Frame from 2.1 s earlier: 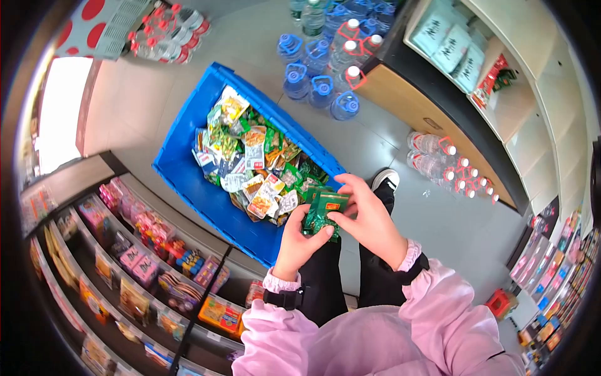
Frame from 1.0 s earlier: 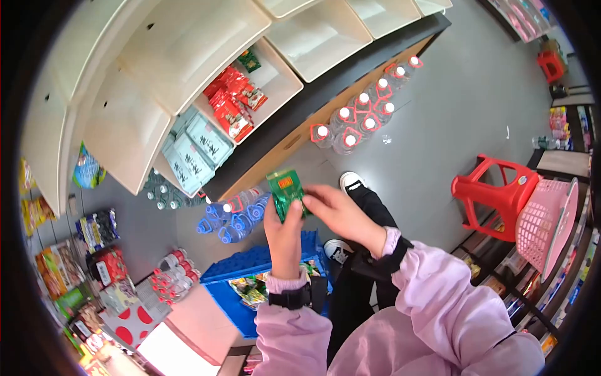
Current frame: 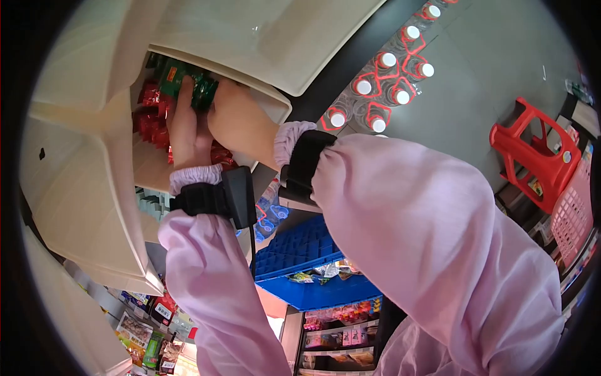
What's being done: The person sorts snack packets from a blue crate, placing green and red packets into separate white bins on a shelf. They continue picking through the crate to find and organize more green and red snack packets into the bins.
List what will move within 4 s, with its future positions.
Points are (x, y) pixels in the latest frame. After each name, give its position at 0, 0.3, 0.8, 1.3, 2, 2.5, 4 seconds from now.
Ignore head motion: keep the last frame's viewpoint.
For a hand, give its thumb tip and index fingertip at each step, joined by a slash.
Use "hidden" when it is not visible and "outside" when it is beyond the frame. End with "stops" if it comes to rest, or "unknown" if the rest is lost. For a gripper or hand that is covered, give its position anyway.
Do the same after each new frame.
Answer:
first stack of dark green packets: (188, 83) (188, 75) (188, 73) (194, 76) (206, 78) (209, 85) (198, 81)
left hand: (189, 81)/(193, 74) (201, 68)/(206, 66) (193, 86)/(197, 79) (191, 85)/(193, 77) (190, 96)/(189, 85) (181, 70)/(177, 60) (198, 98)/(197, 89)
right hand: (215, 108)/(225, 88) (210, 105)/(212, 93) (209, 97)/(209, 92) (213, 101)/(213, 95) (224, 111)/(226, 105) (227, 108)/(235, 99) (225, 119)/(227, 91)

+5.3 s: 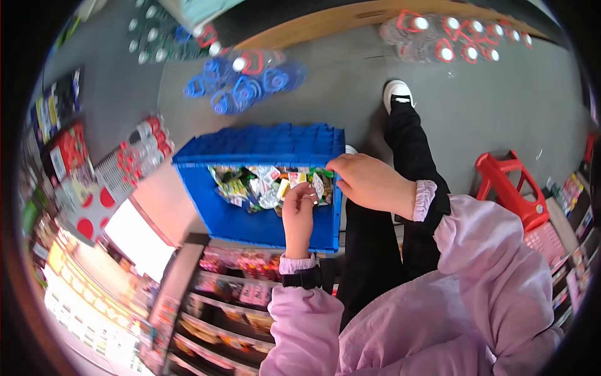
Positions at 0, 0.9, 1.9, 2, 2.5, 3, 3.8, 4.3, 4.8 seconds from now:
second stack of dark green packets: hidden hidden hidden hidden hidden (289, 170) (307, 187) (299, 185) (299, 189)
left hand: (307, 196)/(308, 185) (292, 222)/(293, 217) (309, 183)/(309, 180) (310, 184)/(310, 181) (311, 185)/(312, 181) (296, 183)/(301, 178) (306, 188)/(308, 184) (300, 188)/(300, 182) (299, 192)/(296, 187)
right hand: (343, 182)/(339, 173) (310, 181)/(309, 172) (304, 148)/(304, 145) (307, 147)/(305, 145) (300, 150)/(301, 148) (292, 169)/(289, 166) (309, 150)/(309, 149) (292, 181)/(292, 178) (297, 189)/(302, 188)

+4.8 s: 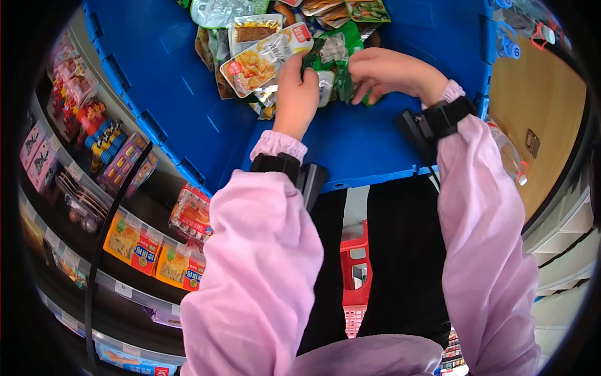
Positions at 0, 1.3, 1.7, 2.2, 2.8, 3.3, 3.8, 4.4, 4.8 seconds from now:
second stack of dark green packets: (312, 64) (307, 71) (315, 74) (478, 203) hidden hidden hidden hidden hidden
left hand: (307, 67)/(307, 54) (299, 65)/(307, 65) (309, 69)/(315, 67) (461, 173)/(456, 168) unknown
right hand: (351, 73)/(353, 82) (383, 73)/(384, 71) (397, 88)/(394, 88) (495, 266)/(496, 251) unknown

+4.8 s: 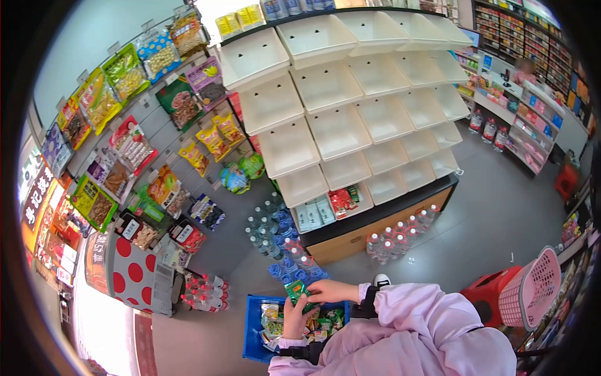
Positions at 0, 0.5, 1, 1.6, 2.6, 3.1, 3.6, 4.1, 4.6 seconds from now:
second stack of dark green packets: (299, 294) (327, 259) (359, 223) (359, 230) (358, 194) (357, 195) stops
left hand: (303, 296)/(303, 293) (332, 263)/(330, 260) (364, 225)/(360, 226) (364, 231)/(359, 232) (356, 193)/(355, 196) (356, 196)/(354, 200) (356, 200)/(356, 201) (357, 220)/(355, 215) (347, 275)/(345, 272)
right hand: (308, 300)/(306, 297) (337, 267)/(333, 267) (367, 224)/(363, 227) (366, 230)/(364, 230) (361, 193)/(360, 194) (359, 197)/(359, 196) (361, 206)/(359, 203) (365, 218)/(360, 211) (354, 219)/(352, 216)

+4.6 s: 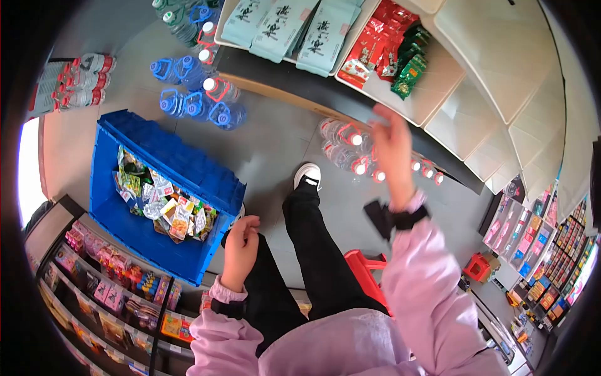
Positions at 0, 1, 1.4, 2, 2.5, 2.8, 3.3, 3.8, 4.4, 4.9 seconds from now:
white and yellow snack pouch: (181, 218) (181, 218) (181, 218) (181, 218) (181, 218) (180, 215) (178, 212) (173, 213) (177, 205) (163, 202)
bright green pouch with clear window: hidden hidden hidden (184, 203) (193, 197) stops
small silver snack pouch: hidden hidden hidden (198, 220) (198, 220) (198, 220) (198, 220) (198, 220) (198, 220) (182, 209)
left hand: (253, 231)/(256, 219) (293, 208)/(296, 196) (208, 227)/(211, 218) (188, 238)/(190, 233) (192, 216)/(192, 210) (190, 226)/(188, 222) (180, 219)/(174, 213) (184, 223)/(186, 221) (197, 229)/(188, 223) (171, 218)/(170, 217)
right hand: (374, 126)/(377, 111) (371, 121)/(376, 100) (227, 226)/(221, 209) (195, 216)/(196, 210) (201, 194)/(204, 191) (204, 196)/(207, 191) (179, 177)/(187, 168) (189, 212)/(191, 206) (197, 213)/(197, 207) (176, 198)/(181, 198)

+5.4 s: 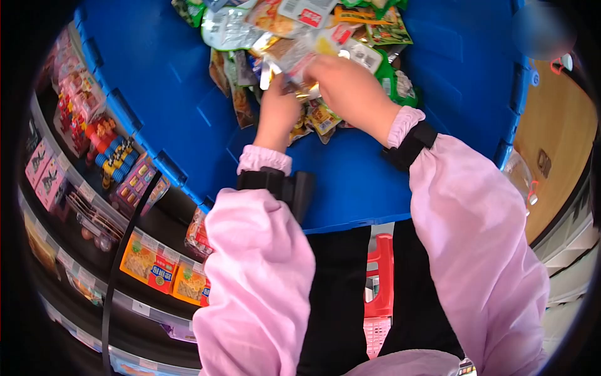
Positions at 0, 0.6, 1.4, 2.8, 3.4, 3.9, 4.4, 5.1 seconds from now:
small bunch of dark green packets: hidden hidden hidden (473, 243) hidden (557, 303) (585, 240) (587, 241)
silver-edged brown snack packet: (293, 63) (317, 62) (344, 48) hidden hidden hidden hidden hidden
small silver snack pouch: (362, 56) (365, 67) (349, 70) (535, 183) hidden hidden hidden hidden
left hand: (298, 92)/(294, 71) (283, 119)/(278, 102) (283, 134)/(272, 116) (506, 268)/(507, 221) unknown
right hand: (326, 86)/(314, 79) (294, 89)/(264, 87) (295, 92)/(281, 83) (485, 277)/(501, 243) (526, 369)/(537, 350) (550, 317)/(552, 312) (581, 245)/(581, 243) (580, 255)/(579, 250)

